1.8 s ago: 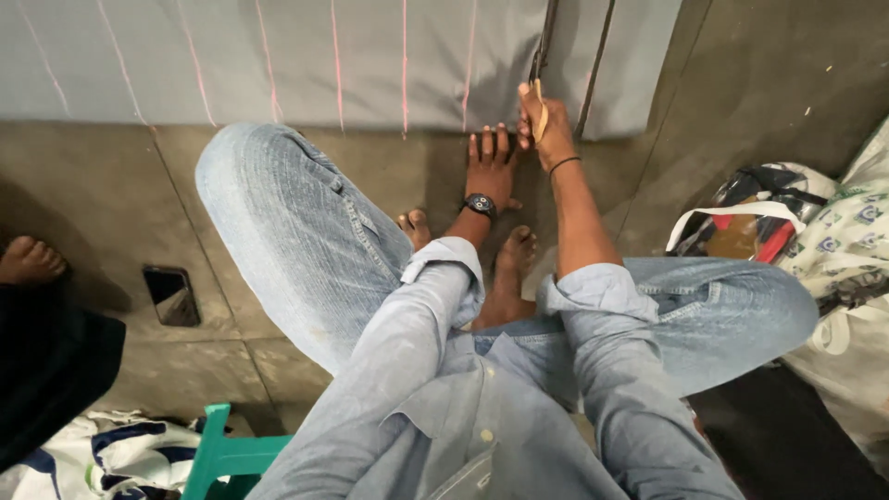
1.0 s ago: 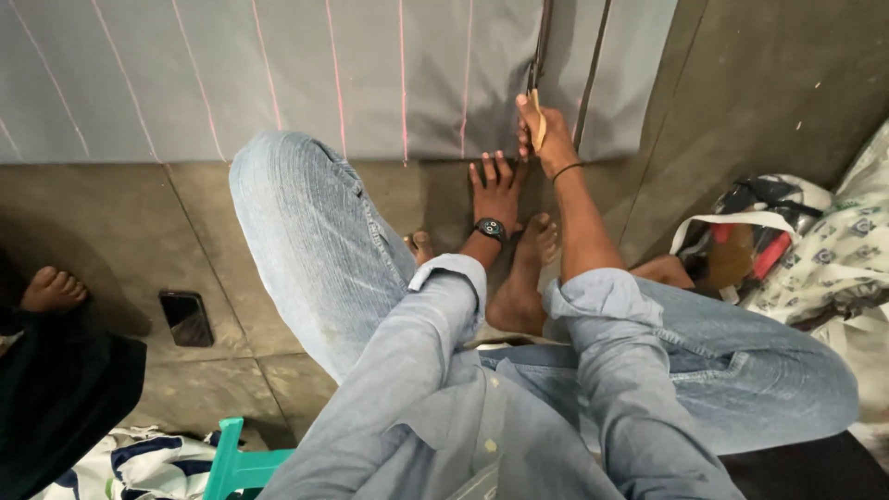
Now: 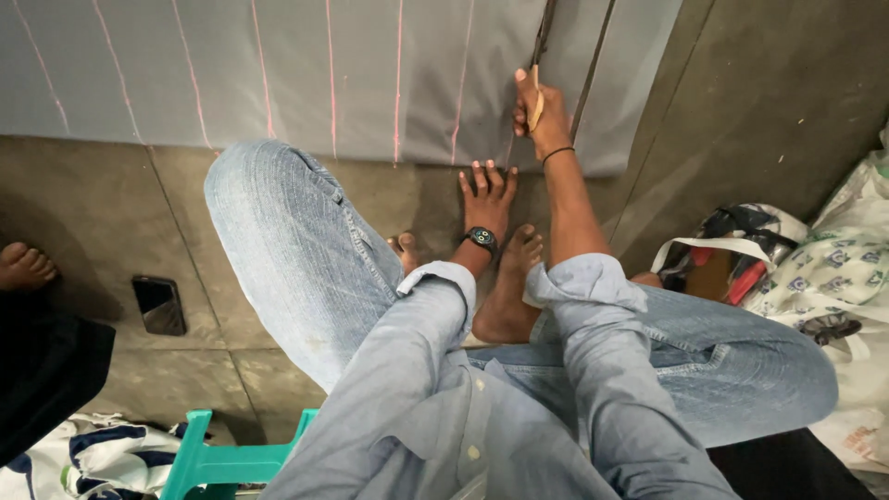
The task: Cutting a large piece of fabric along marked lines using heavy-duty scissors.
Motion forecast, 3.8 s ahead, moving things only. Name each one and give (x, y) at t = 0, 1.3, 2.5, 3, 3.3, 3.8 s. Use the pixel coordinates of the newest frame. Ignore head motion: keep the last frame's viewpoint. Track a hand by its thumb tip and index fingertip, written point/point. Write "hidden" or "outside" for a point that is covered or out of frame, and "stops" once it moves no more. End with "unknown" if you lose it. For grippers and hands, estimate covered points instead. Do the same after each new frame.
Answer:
large scissors with tan handles: (536, 56) (549, 3) outside outside outside outside
left hand: (507, 198)/(513, 167) (519, 215)/(514, 168) (514, 161)/(538, 102) (505, 147)/(526, 122) (502, 155)/(528, 122) (503, 163)/(526, 128)
right hand: (521, 72)/(522, 106) (536, 16)/(534, 58) (535, 1)/(535, 38) outside/(534, 33) outside/(530, 32) outside/(534, 18)

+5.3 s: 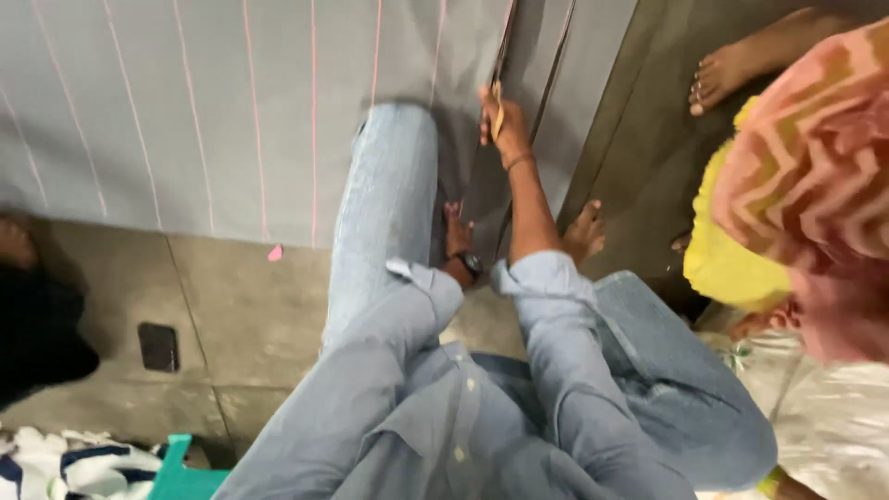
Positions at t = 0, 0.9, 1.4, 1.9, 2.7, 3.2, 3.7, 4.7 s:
large scissors with tan handles: (497, 75) (520, 21) outside outside outside outside outside outside
left hand: (476, 252)/(472, 220) (454, 263)/(476, 222) (463, 260)/(474, 223) (474, 256)/(475, 224) (477, 258)/(479, 229) (471, 265)/(482, 232) (470, 268)/(482, 235) (464, 278)/(484, 240)
right hand: (484, 86)/(485, 118) (505, 42)/(502, 79) (512, 20)/(506, 62) (518, 1)/(514, 45) outside/(523, 16) outside outside outside

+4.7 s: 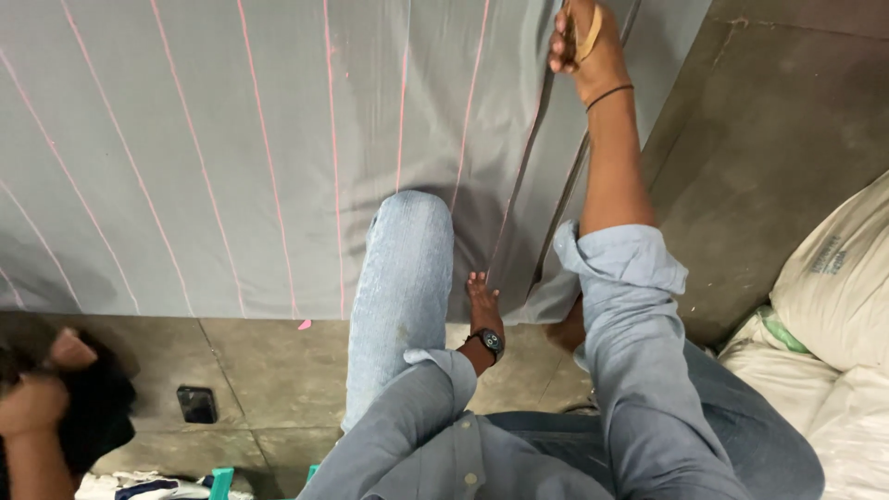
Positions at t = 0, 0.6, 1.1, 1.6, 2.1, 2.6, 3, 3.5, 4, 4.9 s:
large scissors with tan handles: (581, 19) outside outside outside outside outside outside outside outside outside
left hand: (476, 327)/(495, 288) (474, 333)/(496, 291) (485, 326)/(497, 293) (477, 334)/(495, 296) (488, 330)/(495, 299) (498, 334)/(499, 301) (552, 216)/(552, 196) (501, 152)/(533, 131) (498, 160)/(529, 141) (495, 159)/(539, 145)
right hand: outside/(565, 30) outside outside outside outside outside outside outside outside outside

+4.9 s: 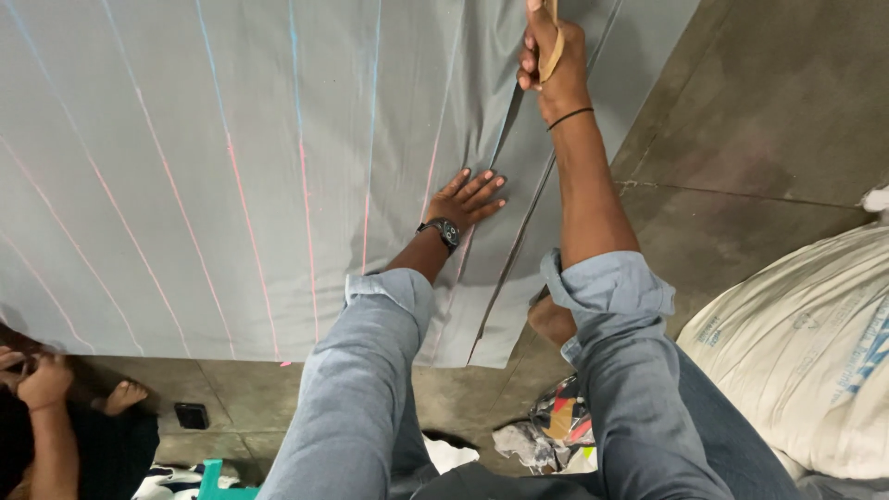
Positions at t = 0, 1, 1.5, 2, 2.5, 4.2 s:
large scissors with tan handles: (551, 17) outside outside outside outside hidden
left hand: (460, 213)/(502, 202) (467, 219)/(502, 208) (464, 218)/(501, 209) (472, 216)/(504, 204) (468, 216)/(505, 204) (440, 254)/(506, 211)
right hand: (537, 1)/(532, 47) outside outside outside outside unknown

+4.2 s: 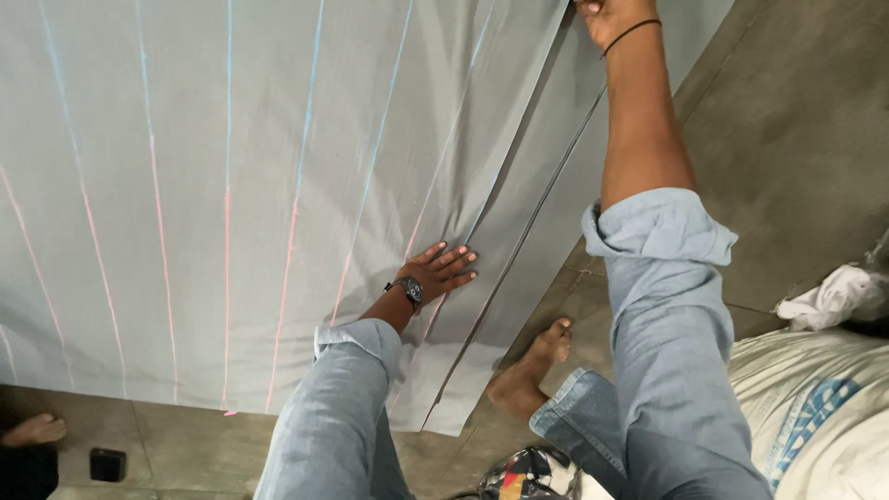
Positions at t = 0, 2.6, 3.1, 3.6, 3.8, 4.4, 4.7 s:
large scissors with tan handles: hidden hidden (542, 258) (605, 457) (582, 488) outside outside
left hand: (408, 314)/(474, 275) (393, 327)/(462, 287) (388, 346)/(442, 301) (365, 370)/(363, 341) (283, 324)/(286, 319) (351, 392)/(347, 357) (394, 375)/(374, 336)

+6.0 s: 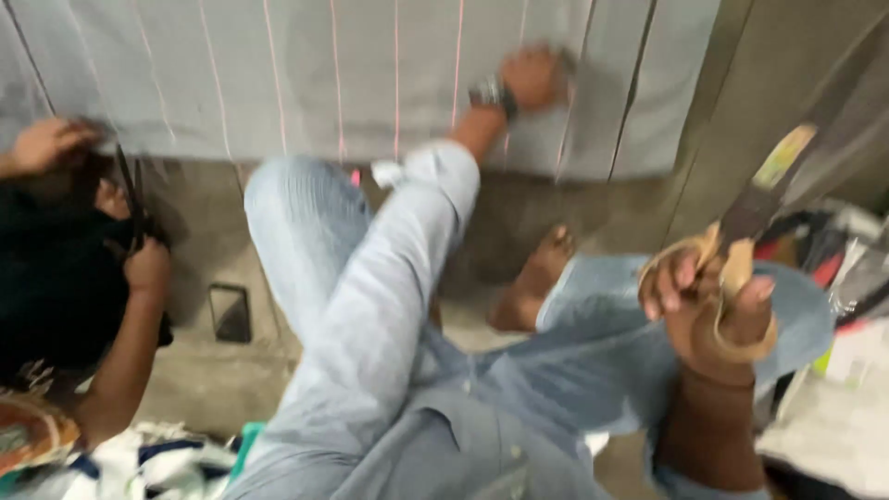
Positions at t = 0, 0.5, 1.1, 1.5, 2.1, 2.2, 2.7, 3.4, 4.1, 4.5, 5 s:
large scissors with tan handles: (750, 211) (500, 265) (486, 217) (480, 213) (479, 185) (478, 185) (476, 186) (472, 186) (474, 180) (473, 179) (474, 170)
left hand: (562, 83)/(552, 60) (477, 161)/(478, 171) (473, 163)/(473, 167) (472, 158)/(469, 170) (472, 161)/(464, 178) (473, 162)/(465, 179) (473, 162)/(466, 177) (469, 160)/(466, 176) (466, 161)/(462, 175) stops
right hand: (770, 289)/(691, 275) (510, 272)/(503, 305) (485, 246)/(481, 269) (474, 241)/(471, 262) (469, 218)/(467, 235) (469, 216)/(467, 234) (467, 217)/(466, 234) (463, 216)/(467, 234) (465, 208)/(467, 228) (460, 206)/(466, 228) (466, 193)/(467, 214)

